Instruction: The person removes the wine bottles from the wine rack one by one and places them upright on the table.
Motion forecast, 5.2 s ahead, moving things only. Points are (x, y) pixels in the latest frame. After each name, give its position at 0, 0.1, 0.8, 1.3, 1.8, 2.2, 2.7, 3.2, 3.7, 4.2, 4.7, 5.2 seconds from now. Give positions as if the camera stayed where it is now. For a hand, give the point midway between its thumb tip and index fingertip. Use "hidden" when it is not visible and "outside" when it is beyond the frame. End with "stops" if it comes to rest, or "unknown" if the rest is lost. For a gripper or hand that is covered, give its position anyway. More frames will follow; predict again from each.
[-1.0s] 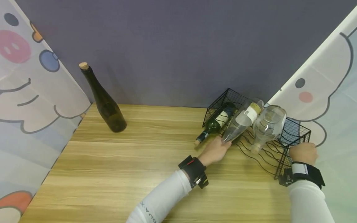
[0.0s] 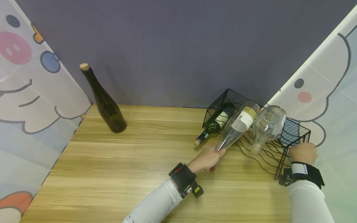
tall clear wine bottle with white label: (237, 127) (236, 127) (236, 127) (235, 128) (234, 129) (233, 129) (233, 127) (231, 125) (224, 120) (219, 117) (204, 113) (191, 109)
left hand: (227, 153) (226, 155) (226, 157) (225, 157) (221, 158) (220, 156) (218, 154) (216, 153) (210, 148) (204, 146) (192, 139) (180, 135)

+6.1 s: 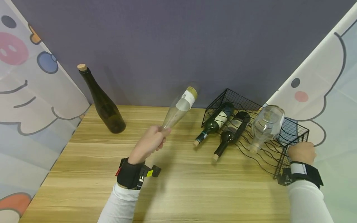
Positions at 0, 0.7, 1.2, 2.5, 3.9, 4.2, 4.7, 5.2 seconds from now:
tall clear wine bottle with white label: (178, 109) (173, 115) (172, 118) (174, 122) (170, 118) (170, 117) (174, 117) (171, 117)
left hand: (169, 135) (165, 138) (163, 141) (164, 144) (154, 125) (153, 119) (154, 118) (150, 115)

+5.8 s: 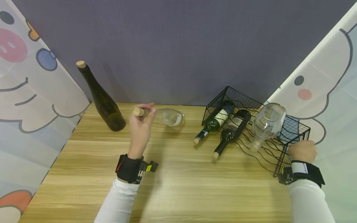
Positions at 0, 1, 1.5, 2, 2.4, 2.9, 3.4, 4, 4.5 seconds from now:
tall clear wine bottle with white label: (166, 116) (165, 120) (163, 119) (163, 121) (168, 130) (167, 133) (167, 135) (169, 137) (170, 134)
left hand: (151, 109) (186, 128) (180, 127) (174, 120) (172, 118) (171, 115) (174, 113) stops

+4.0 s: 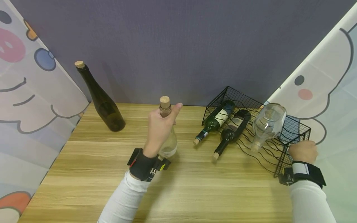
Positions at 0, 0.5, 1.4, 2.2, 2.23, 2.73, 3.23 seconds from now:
tall clear wine bottle with white label: (169, 138) (170, 135) (168, 133) (161, 131) (161, 131) (155, 129) (146, 127)
left hand: (175, 115) (175, 112) (171, 116) (162, 112) (161, 112) (154, 110) (144, 109)

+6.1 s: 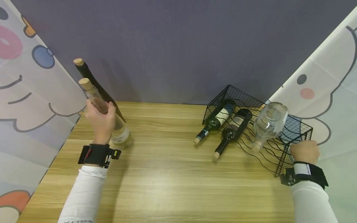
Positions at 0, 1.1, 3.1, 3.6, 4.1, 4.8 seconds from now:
tall clear wine bottle with white label: (112, 122) (105, 122) (96, 119) stops
left hand: (100, 102) (92, 99) (79, 94) (75, 94) (127, 101) (202, 116)

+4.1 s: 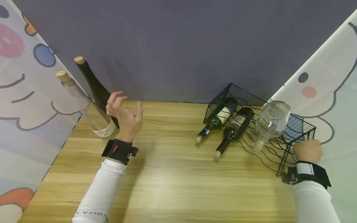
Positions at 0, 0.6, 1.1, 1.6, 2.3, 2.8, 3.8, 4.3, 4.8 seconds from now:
wide round clear glass bottle: (272, 121) (272, 121) (272, 121) (272, 121) (272, 121) (272, 121) (271, 126) stops
left hand: (128, 100) (204, 115) (240, 126) (268, 144) (274, 149) (269, 146) (268, 151) (265, 153) (264, 158)

